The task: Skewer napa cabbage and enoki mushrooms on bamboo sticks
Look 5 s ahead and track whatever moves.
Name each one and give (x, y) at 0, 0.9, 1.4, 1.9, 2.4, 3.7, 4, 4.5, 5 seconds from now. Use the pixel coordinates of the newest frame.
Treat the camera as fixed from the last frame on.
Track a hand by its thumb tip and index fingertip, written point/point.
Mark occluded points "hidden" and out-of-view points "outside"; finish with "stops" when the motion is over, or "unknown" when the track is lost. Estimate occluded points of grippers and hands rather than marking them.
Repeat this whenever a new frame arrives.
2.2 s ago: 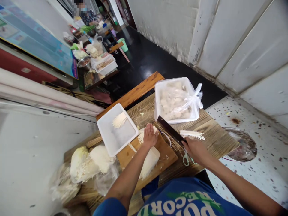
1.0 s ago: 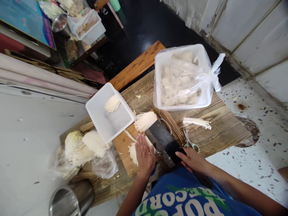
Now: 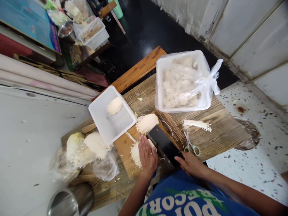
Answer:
black cleaver with wooden handle: (165, 146) (152, 150) (149, 135) (160, 137) (169, 139) (164, 143) (163, 144) (154, 144) (150, 148)
flat slice of enoki mushrooms: hidden (143, 148) (131, 136) (142, 123) (146, 123) stops
left hand: (153, 147)/(145, 137) (146, 153)/(136, 145) (143, 137)/(129, 124) (154, 118)/(147, 111) (144, 143)/(135, 133) (154, 146)/(145, 137) (154, 147)/(145, 138) (152, 149)/(143, 141) (148, 155)/(137, 148)
right hand: (173, 155)/(178, 162) (163, 163)/(169, 174) (158, 152)/(164, 164) unknown

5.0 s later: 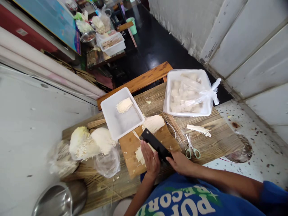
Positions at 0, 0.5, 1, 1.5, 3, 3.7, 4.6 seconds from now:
black cleaver with wooden handle: (157, 145) (163, 149) (155, 146) (170, 126) (172, 144) (172, 145) (167, 143)
flat slice of enoki mushrooms: (150, 148) (152, 145) (137, 138) (149, 125) (153, 124) stops
left hand: (154, 152)/(146, 143) (156, 147)/(148, 138) (147, 142)/(134, 131) (162, 120)/(155, 113) (160, 148)/(155, 137) stops
right hand: (167, 158)/(168, 159) (171, 160)/(175, 167) (168, 162)/(174, 173) (174, 131)/(177, 136) (181, 153)/(185, 159) (181, 154)/(186, 162) (174, 152)/(180, 161)

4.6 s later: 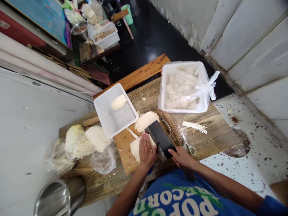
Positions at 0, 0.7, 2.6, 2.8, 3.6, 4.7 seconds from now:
black cleaver with wooden handle: (161, 140) (164, 149) (180, 128) (172, 136) (165, 139) (160, 138)
left hand: (154, 145)/(148, 135) (153, 145)/(147, 135) (150, 123)/(143, 113) (150, 142)/(143, 131) (153, 144)/(147, 134) (153, 144)/(147, 134)
right hand: (168, 150)/(173, 159) (168, 156)/(174, 163) (188, 139)/(192, 146) (181, 144)/(186, 152) (173, 146)/(180, 154) (170, 147)/(174, 154)

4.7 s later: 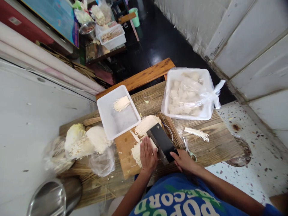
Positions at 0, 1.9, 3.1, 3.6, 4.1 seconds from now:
black cleaver with wooden handle: (162, 143) hidden (167, 123) (215, 145) (230, 140)
flat slice of enoki mushrooms: hidden (140, 155) (150, 124) (148, 128) (148, 128)
left hand: (154, 148)/(149, 138) (142, 159)/(132, 151) (157, 124)/(147, 118) (150, 152)/(136, 146) (150, 166)/(149, 165)

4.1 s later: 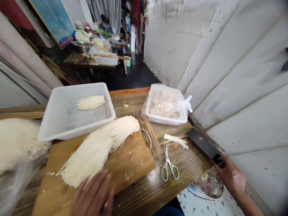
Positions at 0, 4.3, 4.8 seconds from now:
black cleaver with wooden handle: (205, 146) (187, 140) (187, 140)
thick bunch of enoki mushrooms: (87, 158) (95, 156) (90, 158)
left hand: (111, 188)/(114, 176) (110, 165)/(83, 140) (87, 172)/(76, 138)

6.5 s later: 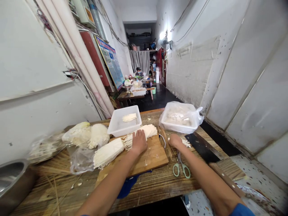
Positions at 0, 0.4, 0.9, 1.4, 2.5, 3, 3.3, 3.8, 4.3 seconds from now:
flat slice of enoki mushrooms: (146, 132) (146, 132) (145, 133) (113, 133) (91, 143) (114, 122) (133, 177) (132, 194) (139, 188)
bamboo skewer: hidden hidden (169, 148) (162, 142) (145, 137) (156, 127) (162, 151) (155, 174) (152, 170)
left hand: (146, 142)/(144, 130) (142, 142)/(144, 131) (139, 135)/(142, 130) (110, 128)/(116, 124) (91, 132)/(99, 124) (106, 114)/(117, 109) (130, 166)/(135, 160) (131, 185)/(138, 176) (135, 187)/(145, 170)

